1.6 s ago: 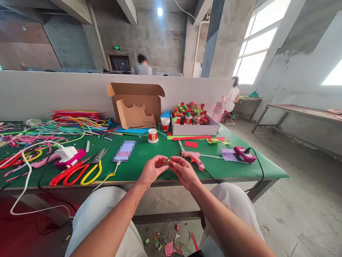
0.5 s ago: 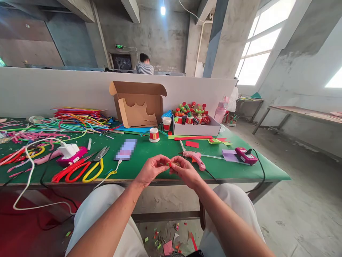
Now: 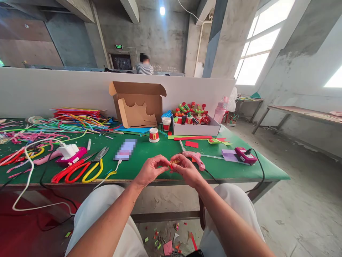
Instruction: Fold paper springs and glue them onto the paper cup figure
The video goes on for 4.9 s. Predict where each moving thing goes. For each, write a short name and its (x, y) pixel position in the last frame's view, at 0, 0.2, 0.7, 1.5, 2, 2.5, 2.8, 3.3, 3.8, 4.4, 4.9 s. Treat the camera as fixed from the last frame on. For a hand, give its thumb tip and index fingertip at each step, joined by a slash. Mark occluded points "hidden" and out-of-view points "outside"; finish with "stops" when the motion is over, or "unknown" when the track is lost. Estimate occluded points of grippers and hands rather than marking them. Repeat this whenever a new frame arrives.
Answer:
red and green folded paper spring: (172, 165) (172, 164) (171, 164) (175, 162) (169, 164) (171, 164) (171, 163) (170, 163) (171, 164) (169, 163) (181, 191)
scissors with red and yellow handles: (94, 163) (94, 163) (94, 163) (94, 163) (94, 163) (94, 163) (94, 163) (94, 163) (94, 164) (81, 195) (150, 236)
left hand: (172, 167)/(170, 166) (172, 166)/(168, 167) (171, 163)/(168, 165) (171, 165)/(172, 168) (168, 162)/(168, 166) (169, 163)/(168, 165) (169, 162)/(168, 162) (91, 164)/(87, 161) (85, 172)/(88, 166) (108, 182)/(110, 166) (143, 247)/(152, 219)
right hand: (172, 164)/(172, 161) (174, 162)/(173, 158) (173, 161)/(171, 160) (178, 157)/(173, 151) (170, 162)/(166, 159) (169, 165)/(167, 164) (168, 164)/(167, 166) (171, 165)/(166, 162) (171, 164)/(170, 162) (171, 164)/(172, 163) (182, 191)/(179, 188)

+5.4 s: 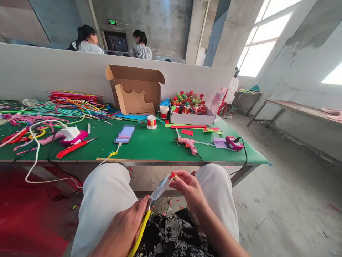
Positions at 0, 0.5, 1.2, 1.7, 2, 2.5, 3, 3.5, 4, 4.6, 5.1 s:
scissors with red and yellow handles: (149, 208) (150, 209) (149, 210) (149, 210) (149, 210) (144, 203) (147, 207) stops
left hand: (141, 220)/(152, 197) (144, 219)/(154, 200) (144, 220)/(154, 203) (145, 220)/(154, 203) (147, 219)/(155, 206) (149, 205)/(151, 201) (146, 214)/(154, 199) (141, 214)/(150, 195) stops
right hand: (175, 177)/(172, 175) (172, 181)/(171, 177) (172, 183)/(170, 179) (172, 182)/(170, 179) (171, 182)/(170, 179) (175, 176)/(170, 171) (173, 179)/(170, 175) (173, 179)/(173, 173) (173, 180)/(172, 176) stops

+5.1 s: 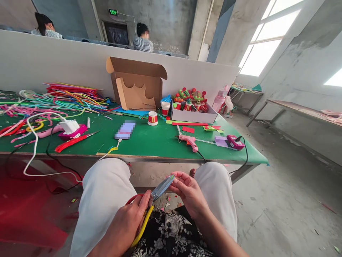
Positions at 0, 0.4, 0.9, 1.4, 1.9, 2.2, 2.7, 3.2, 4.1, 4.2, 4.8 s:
red and green folded paper spring: (174, 178) (173, 178) (175, 174) (174, 172) (165, 141) (166, 144) (165, 142) stops
scissors with red and yellow handles: (150, 202) (150, 202) (136, 193) (109, 171) (105, 130) stops
left hand: (143, 208)/(152, 193) (143, 209)/(151, 193) (130, 201)/(139, 184) (108, 177)/(113, 167) (104, 133)/(97, 137) (120, 129)/(118, 127) (165, 145)/(171, 146) (165, 139)/(164, 138) (164, 142)/(167, 138) (166, 143)/(167, 140) (164, 139)/(163, 138)
right hand: (173, 178)/(172, 175) (173, 179)/(172, 176) (176, 178)/(174, 169) (178, 174)/(172, 165) (170, 139)/(164, 135) (175, 134)/(164, 136) (173, 134)/(165, 138) (175, 136)/(175, 139) (167, 137)/(163, 144) (167, 137)/(164, 145) (164, 141)/(162, 145)

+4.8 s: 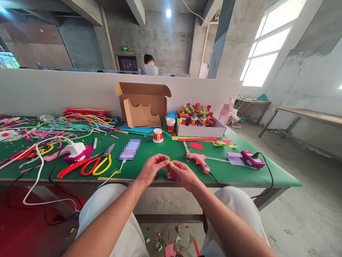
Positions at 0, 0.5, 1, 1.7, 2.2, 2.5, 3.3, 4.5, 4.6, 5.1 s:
light pink hot glue gun: (199, 159) (199, 159) (199, 159) (199, 159) (199, 158) (199, 151) (184, 153) stops
left hand: (170, 161)/(168, 159) (168, 159)/(168, 156) (168, 161)/(168, 158) (161, 157)/(161, 152) (162, 157)/(161, 152) (162, 156)/(161, 152) (164, 157)/(163, 153) (166, 158)/(165, 155) stops
right hand: (170, 163)/(167, 168) (171, 163)/(169, 168) (173, 158)/(168, 166) (194, 146)/(192, 152) (201, 165)/(207, 166) (198, 151)/(198, 157) (186, 158)/(185, 165) (184, 159)/(188, 167) stops

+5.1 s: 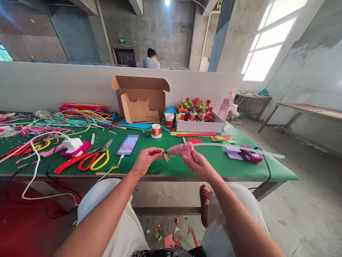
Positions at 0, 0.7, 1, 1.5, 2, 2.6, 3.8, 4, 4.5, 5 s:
red and green folded paper spring: (166, 156) (166, 157) (165, 156) (165, 154) (164, 154) (164, 154) (170, 163) (170, 164) (169, 161) (169, 158)
light pink hot glue gun: (181, 149) (181, 150) (182, 148) (191, 145) (205, 152) hidden (197, 157) stops
left hand: (164, 153)/(164, 150) (164, 153)/(164, 151) (164, 152)/(162, 150) (160, 151)/(160, 147) (159, 150)/(159, 147) (160, 150)/(160, 147) (166, 156)/(170, 157) (167, 158)/(171, 158) (166, 157)/(171, 156) (163, 155)/(169, 153)
right hand: (182, 155)/(187, 163) (182, 155)/(187, 163) (184, 153)/(187, 161) (191, 151)/(190, 156) (205, 153)/(209, 160) (182, 153)/(183, 152) (169, 158)/(168, 161) (169, 158)/(168, 162) (170, 158)/(167, 159) (168, 158)/(165, 158)

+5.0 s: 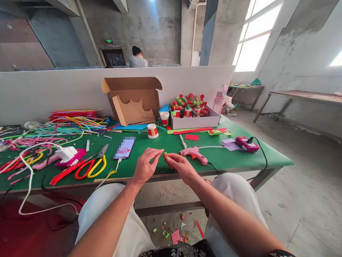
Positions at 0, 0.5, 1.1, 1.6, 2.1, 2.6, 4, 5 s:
red and green folded paper spring: (166, 157) (167, 161) (165, 160) (164, 159) (165, 158) (166, 162) (170, 164) (171, 165)
left hand: (161, 154)/(166, 151) (161, 156)/(168, 156) (167, 161)/(167, 156) (165, 157)/(164, 156) (165, 157)/(164, 155) (165, 158)/(166, 157) (165, 158)/(166, 159) (164, 158)/(166, 160)
right hand: (166, 157)/(163, 157) (167, 157)/(163, 158) (165, 158)/(163, 165) (166, 156)/(165, 159) (169, 154)/(171, 159) (166, 159)/(163, 160) (166, 158)/(167, 161) (167, 158)/(166, 161)

